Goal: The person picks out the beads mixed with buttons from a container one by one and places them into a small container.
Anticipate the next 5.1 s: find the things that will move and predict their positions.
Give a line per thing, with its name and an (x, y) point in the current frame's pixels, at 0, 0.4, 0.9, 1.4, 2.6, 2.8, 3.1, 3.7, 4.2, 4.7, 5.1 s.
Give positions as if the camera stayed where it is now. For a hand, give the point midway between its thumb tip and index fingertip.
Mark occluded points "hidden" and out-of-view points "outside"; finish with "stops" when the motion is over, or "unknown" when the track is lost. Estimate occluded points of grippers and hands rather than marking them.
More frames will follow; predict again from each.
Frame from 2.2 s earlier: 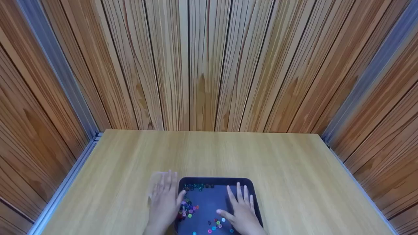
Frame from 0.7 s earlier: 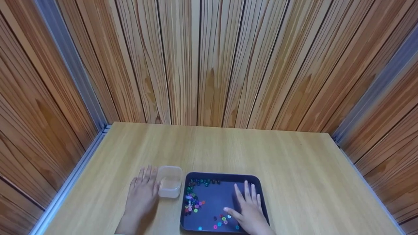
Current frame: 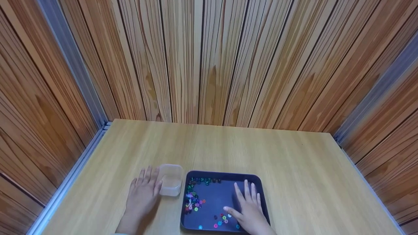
light green bead: hidden hidden hidden hidden hidden hidden hidden hidden (191, 192) (194, 176) (191, 171)
right hand: (232, 195) (228, 194) (216, 189) (210, 180) (200, 182) (197, 185) (196, 190) (195, 192) (195, 193) (199, 175) (196, 168)

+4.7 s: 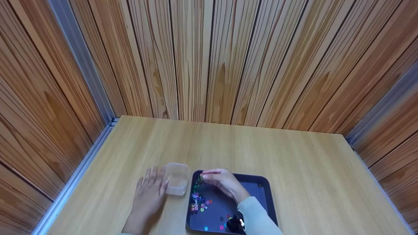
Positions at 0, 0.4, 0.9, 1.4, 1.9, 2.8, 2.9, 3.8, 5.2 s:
light green bead: (201, 176) (198, 171) (189, 171) (182, 172) (176, 176) hidden hidden hidden hidden
right hand: (206, 175) (203, 168) (194, 168) (186, 169) (178, 174) (179, 174) (182, 173) (203, 173) (207, 193)

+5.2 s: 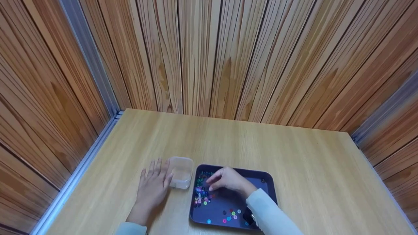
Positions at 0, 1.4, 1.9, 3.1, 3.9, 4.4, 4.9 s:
dark blue bead: hidden hidden (205, 191) (202, 169) (186, 166) (183, 170) (186, 174)
right hand: (211, 187) (208, 193) (208, 193) (207, 169) (189, 166) (186, 169) (186, 170)

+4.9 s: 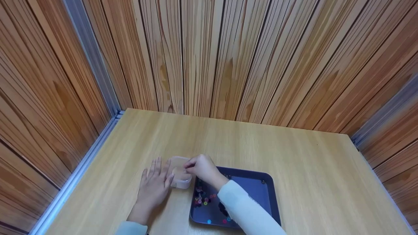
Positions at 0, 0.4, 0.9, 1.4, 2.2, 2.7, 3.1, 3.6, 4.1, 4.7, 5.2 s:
dark brown bead: hidden hidden hidden hidden hidden hidden (203, 187) (203, 183) (205, 173) (195, 166) (186, 169)
right hand: (187, 170) (192, 167) (208, 168) (213, 172) (209, 184) (206, 187) (205, 188) (207, 182) (210, 172) (200, 163) (189, 168)

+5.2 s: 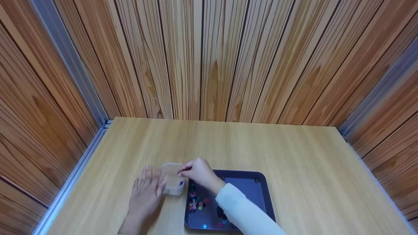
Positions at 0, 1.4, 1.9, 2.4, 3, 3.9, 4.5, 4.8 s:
dark brown bead: (178, 174) (166, 181) stops
olive green bead: hidden hidden hidden hidden (195, 185) (195, 176) (187, 169) (177, 170)
right hand: (181, 174) (195, 170) (199, 175) (199, 180) (198, 185) (200, 175) (192, 167) (182, 168)

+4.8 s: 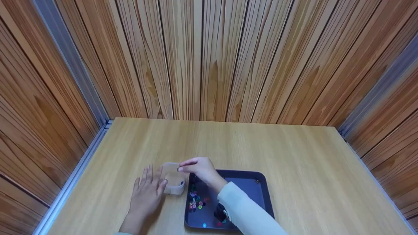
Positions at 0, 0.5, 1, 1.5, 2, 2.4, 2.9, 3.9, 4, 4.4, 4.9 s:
olive green bead: (178, 170) (175, 175) (177, 182) hidden hidden hidden hidden hidden hidden hidden hidden
green bead: hidden hidden hidden hidden hidden hidden hidden (193, 184) (193, 184) (194, 176) (191, 171)
right hand: (182, 167) (178, 175) (179, 174) (191, 169) (198, 175) (199, 179) (197, 182) (195, 185) (195, 184) (198, 175) (196, 171)

